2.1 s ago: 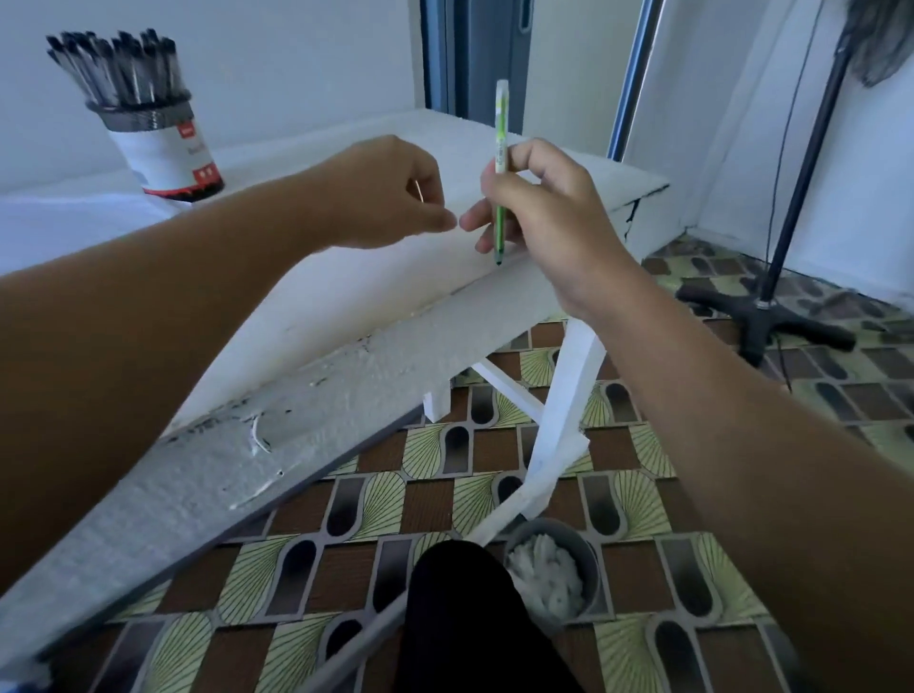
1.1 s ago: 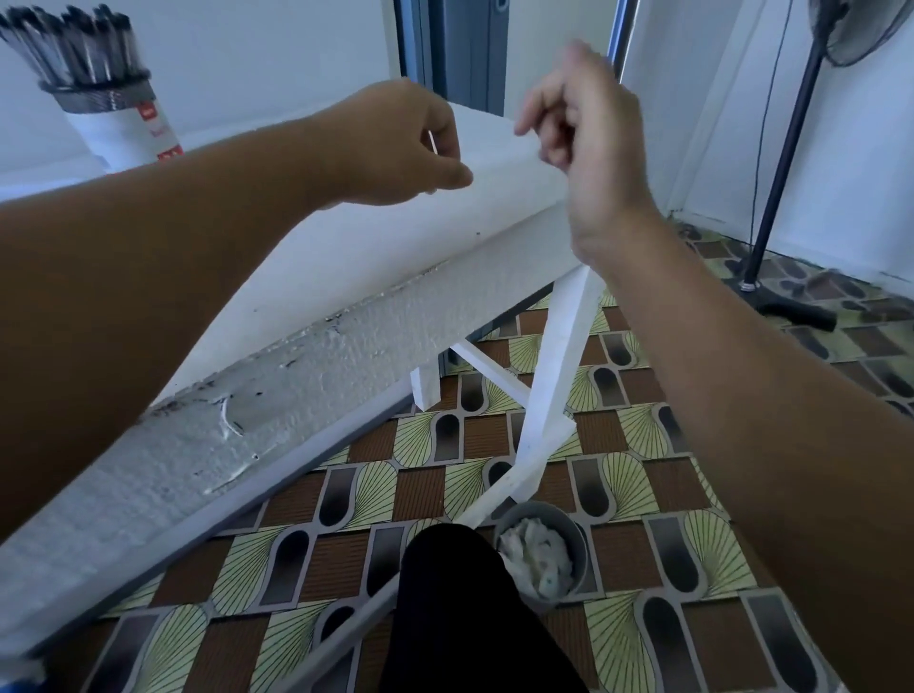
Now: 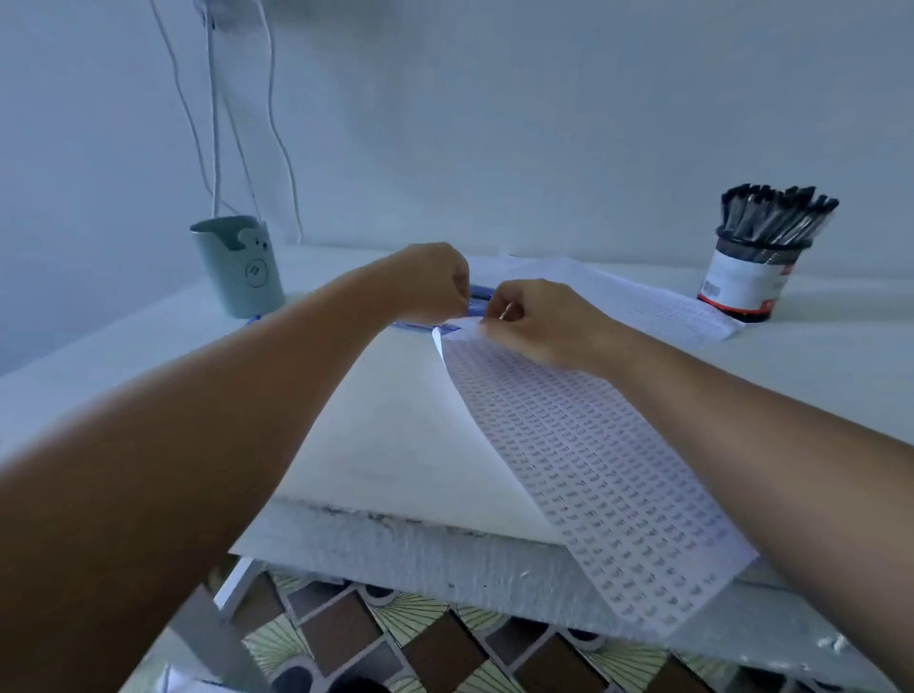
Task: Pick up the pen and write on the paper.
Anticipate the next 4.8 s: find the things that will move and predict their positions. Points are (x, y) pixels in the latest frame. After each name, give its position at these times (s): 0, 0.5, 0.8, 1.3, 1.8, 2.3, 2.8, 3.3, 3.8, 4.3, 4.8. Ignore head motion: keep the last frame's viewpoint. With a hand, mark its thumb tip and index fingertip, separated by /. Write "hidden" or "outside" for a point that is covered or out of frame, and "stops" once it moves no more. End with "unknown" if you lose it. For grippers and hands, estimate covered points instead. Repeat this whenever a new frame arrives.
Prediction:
sheet of paper with handwriting: (586, 464) (573, 464) (579, 459) (582, 453) (582, 453) (596, 445) (609, 449) stops
blue ballpoint pen: hidden hidden hidden (465, 276) (590, 239) (618, 266) (635, 273) (642, 285) (640, 286) (637, 295) (645, 282)
left hand: (454, 307)/(459, 310) (436, 323)/(437, 310) (436, 318)/(434, 313) (465, 288)/(462, 291) (558, 332)/(534, 283) (549, 358)/(543, 305) (585, 347)/(559, 310) (591, 341)/(574, 273) (591, 342)/(587, 273) (584, 342)/(579, 301) (589, 341)/(579, 305)
right hand: (482, 321)/(489, 326) (462, 339)/(474, 327) (471, 334)/(483, 312) (477, 304)/(489, 299) (602, 216)/(581, 229) (660, 201)/(634, 244) (660, 239)/(604, 266) (592, 289)/(584, 301) (586, 300)/(595, 305) (583, 310)/(592, 307) (592, 290)/(601, 299)

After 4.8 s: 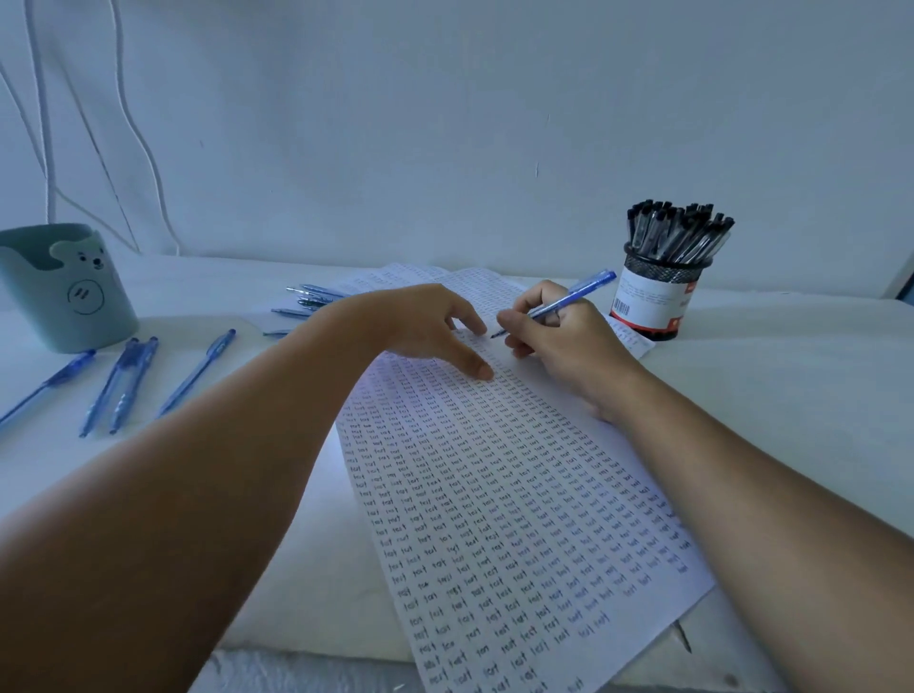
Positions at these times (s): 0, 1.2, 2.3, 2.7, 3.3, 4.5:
blue ballpoint pen: (554, 304) (548, 306) (553, 305) (546, 308) (547, 308) (576, 296)
left hand: (496, 370)/(489, 327) (490, 371)/(490, 316) (490, 371)/(489, 318) (489, 371)/(489, 319) (490, 373)/(490, 320) (484, 370)/(491, 298)
right hand: (499, 312)/(509, 322) (506, 315)/(509, 325) (513, 311)/(513, 322) (508, 317)/(509, 327) (508, 316)/(510, 327) (529, 288)/(517, 303)

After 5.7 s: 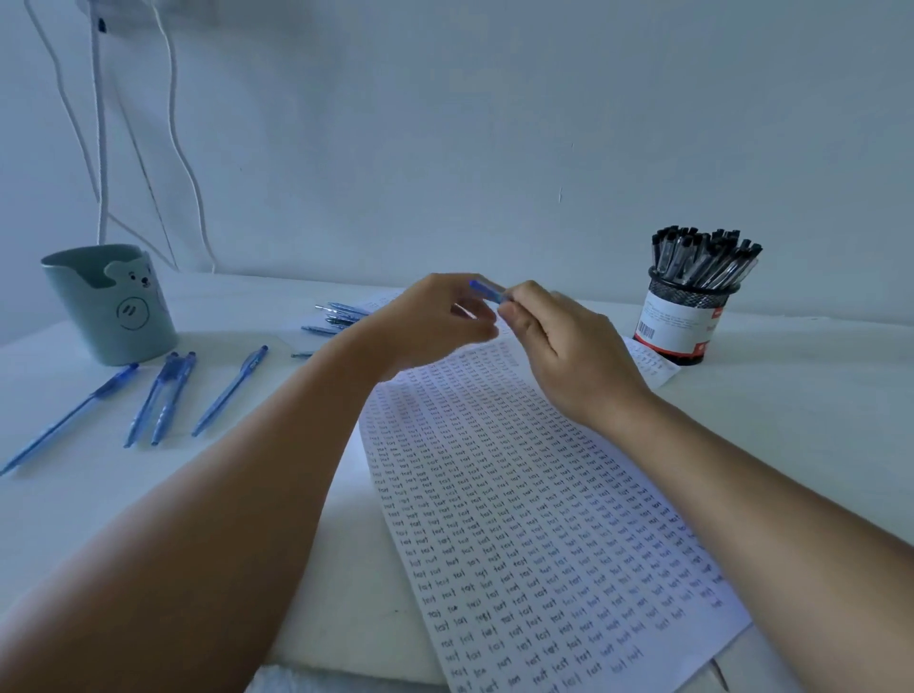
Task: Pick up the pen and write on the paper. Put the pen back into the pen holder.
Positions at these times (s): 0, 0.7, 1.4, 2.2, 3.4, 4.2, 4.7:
sheet of paper with handwriting: (531, 500) (531, 500) (531, 500) (531, 500) (531, 500) (517, 506) (515, 515)
blue ballpoint pen: (496, 296) (222, 313) (150, 397) stops
blue ballpoint pen: hidden (315, 386) (296, 387) (345, 309) (499, 316) (534, 327) (550, 330)
left hand: (495, 333)/(511, 312) (255, 260)/(253, 290) (246, 337)/(221, 342) (300, 347)/(294, 342) (400, 339)/(410, 343) (457, 389)/(422, 359) (490, 391)/(471, 338)
right hand: (508, 303)/(509, 314) (301, 360)/(314, 313) (292, 381)/(286, 364) (352, 267)/(356, 266) (479, 300)/(482, 289) (482, 329)/(480, 339) (500, 342)/(502, 346)

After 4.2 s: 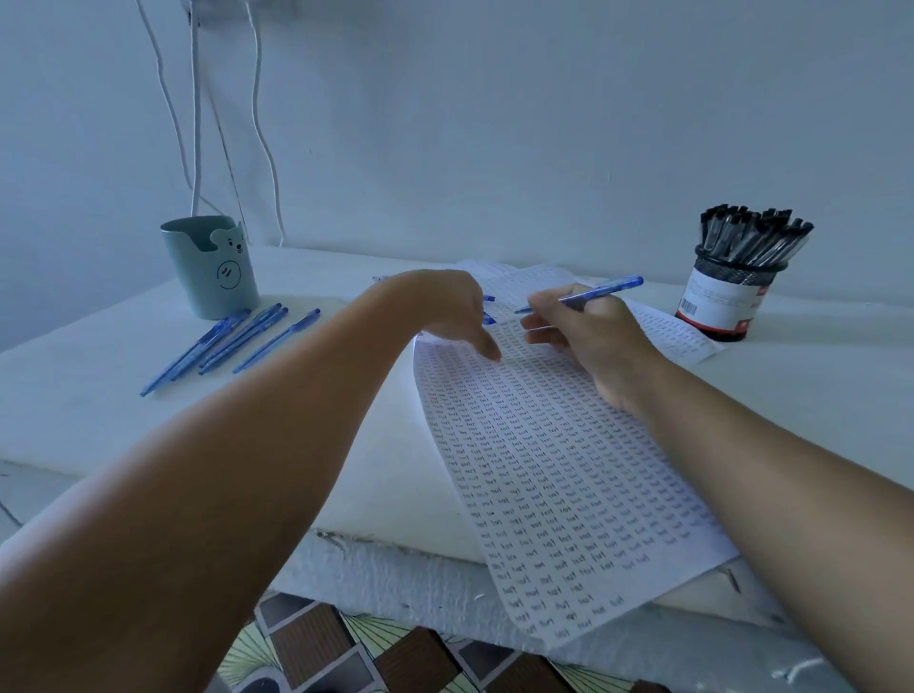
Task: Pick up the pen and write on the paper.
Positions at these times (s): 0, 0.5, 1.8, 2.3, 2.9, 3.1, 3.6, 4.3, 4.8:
sheet of paper with handwriting: (554, 464) (553, 472) (573, 473) stops
blue ballpoint pen: (580, 296) (595, 299) (605, 304) (618, 298) (612, 302) stops
left hand: (506, 350)/(474, 325) (536, 353)/(519, 308) (539, 331)/(548, 287) (541, 332)/(553, 292) (542, 326)/(540, 310) stops
right hand: (532, 297)/(528, 307) (547, 309)/(549, 314) (559, 316)/(560, 323) (569, 308)/(571, 307) (570, 315)/(571, 323) stops

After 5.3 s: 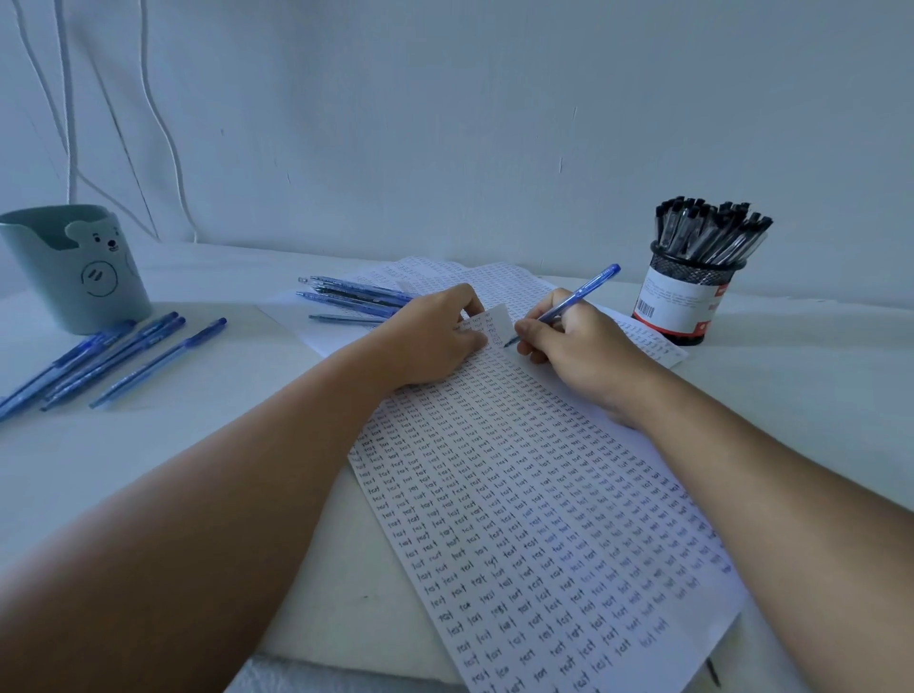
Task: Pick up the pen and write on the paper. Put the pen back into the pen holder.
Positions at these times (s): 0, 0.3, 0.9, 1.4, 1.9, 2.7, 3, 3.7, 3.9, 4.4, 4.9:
sheet of paper with handwriting: (531, 500) (534, 501) (535, 502) (535, 498) (508, 505) stops
blue ballpoint pen: (563, 306) (564, 306) (602, 272) (519, 271) (485, 262) (299, 311) (211, 353) (169, 359) (156, 360) stops
blue ballpoint pen: hidden hidden hidden hidden hidden (379, 322) (379, 322) (350, 306) (386, 296) (507, 280) (566, 302)
left hand: (487, 331)/(481, 321) (487, 331)/(481, 321) (489, 334)/(481, 315) (483, 325)/(479, 300) (496, 254)/(507, 282) (338, 286)/(323, 294) (247, 326)/(223, 331) (330, 307)/(332, 264) (357, 288)/(365, 295) (478, 317)/(457, 309) (479, 377)/(451, 320)
right hand: (518, 318)/(520, 328) (519, 319)/(521, 328) (558, 295)/(545, 300) (527, 287)/(515, 265) (497, 301)/(490, 232) (454, 353)/(457, 308) (401, 330)/(396, 316) (366, 296)/(363, 300) (383, 289)/(380, 269) (536, 258)/(520, 267) (620, 250)/(595, 272)

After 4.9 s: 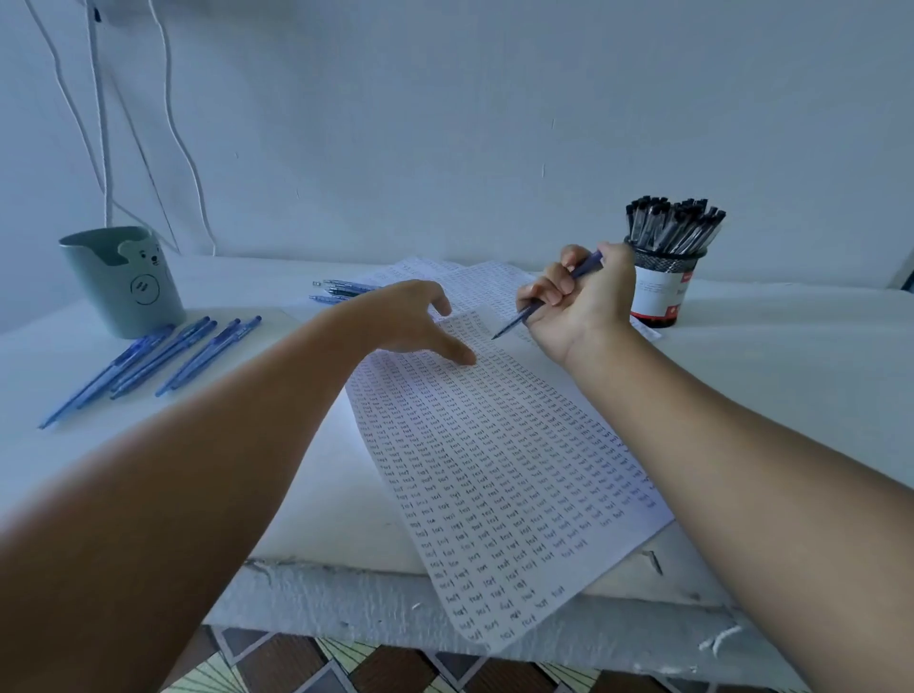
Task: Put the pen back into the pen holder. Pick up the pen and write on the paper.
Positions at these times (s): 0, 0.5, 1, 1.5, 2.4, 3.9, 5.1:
blue ballpoint pen: (548, 293) (527, 281) (527, 295) stops
left hand: (475, 361)/(449, 314) (466, 320)/(451, 316) (462, 310)/(451, 316) (468, 302)/(456, 316) (472, 313)/(452, 321) stops
right hand: (591, 245)/(569, 265) (572, 249)/(505, 276) (491, 288)/(486, 313) (493, 301)/(496, 307) (495, 311)/(497, 318) stops

